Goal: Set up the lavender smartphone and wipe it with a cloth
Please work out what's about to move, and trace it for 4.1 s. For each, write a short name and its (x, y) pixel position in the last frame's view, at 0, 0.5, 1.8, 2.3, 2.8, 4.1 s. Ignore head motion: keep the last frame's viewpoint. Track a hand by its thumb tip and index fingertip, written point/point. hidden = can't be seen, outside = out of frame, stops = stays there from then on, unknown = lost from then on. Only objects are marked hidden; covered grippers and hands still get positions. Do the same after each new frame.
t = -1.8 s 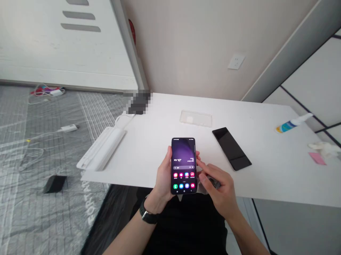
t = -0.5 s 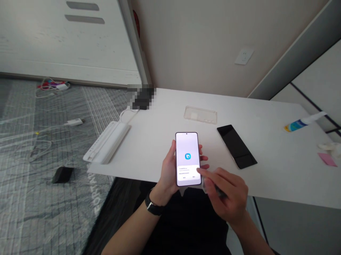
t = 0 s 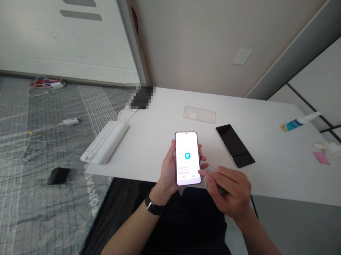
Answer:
gray cleaning cloth: (209, 184) (216, 174) (217, 179) (218, 178) (218, 177) (210, 170)
right hand: (208, 177)/(200, 176) (220, 165)/(211, 166) (225, 168)/(213, 162) (228, 165)/(215, 161) (227, 163)/(215, 160) (210, 161)/(200, 151)

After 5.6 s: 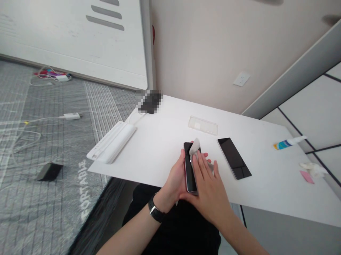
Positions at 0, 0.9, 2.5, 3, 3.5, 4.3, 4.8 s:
lavender smartphone: (191, 167) (199, 163) (196, 129) (195, 130) (198, 121) (198, 162) (185, 157)
gray cleaning cloth: (196, 154) (192, 174) (204, 118) (198, 116) (182, 141) (197, 152) (187, 151)
left hand: (184, 150)/(204, 153) (189, 150)/(204, 153) (192, 116)/(210, 118) (201, 121)/(210, 120) (207, 121)/(203, 112) (201, 174)/(203, 157) (158, 98)/(155, 93)
right hand: (178, 192)/(192, 158) (172, 232)/(186, 172) (185, 155)/(196, 121) (186, 155)/(196, 123) (185, 151)/(188, 128) (202, 145)/(194, 147) (195, 148)/(187, 152)

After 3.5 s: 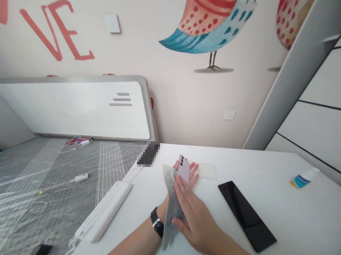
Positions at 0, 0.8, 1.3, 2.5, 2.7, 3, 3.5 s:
lavender smartphone: (183, 177) (193, 230) (174, 227) stops
gray cleaning cloth: (171, 202) (193, 212) (182, 212) stops
left hand: (197, 171)/(195, 159) (206, 247)/(206, 216) (156, 148)/(154, 144) (146, 154)/(146, 152) (146, 156)/(147, 153) stops
right hand: (177, 215)/(176, 185) (197, 201)/(188, 206) (191, 206)/(183, 213) (191, 208)/(182, 214) stops

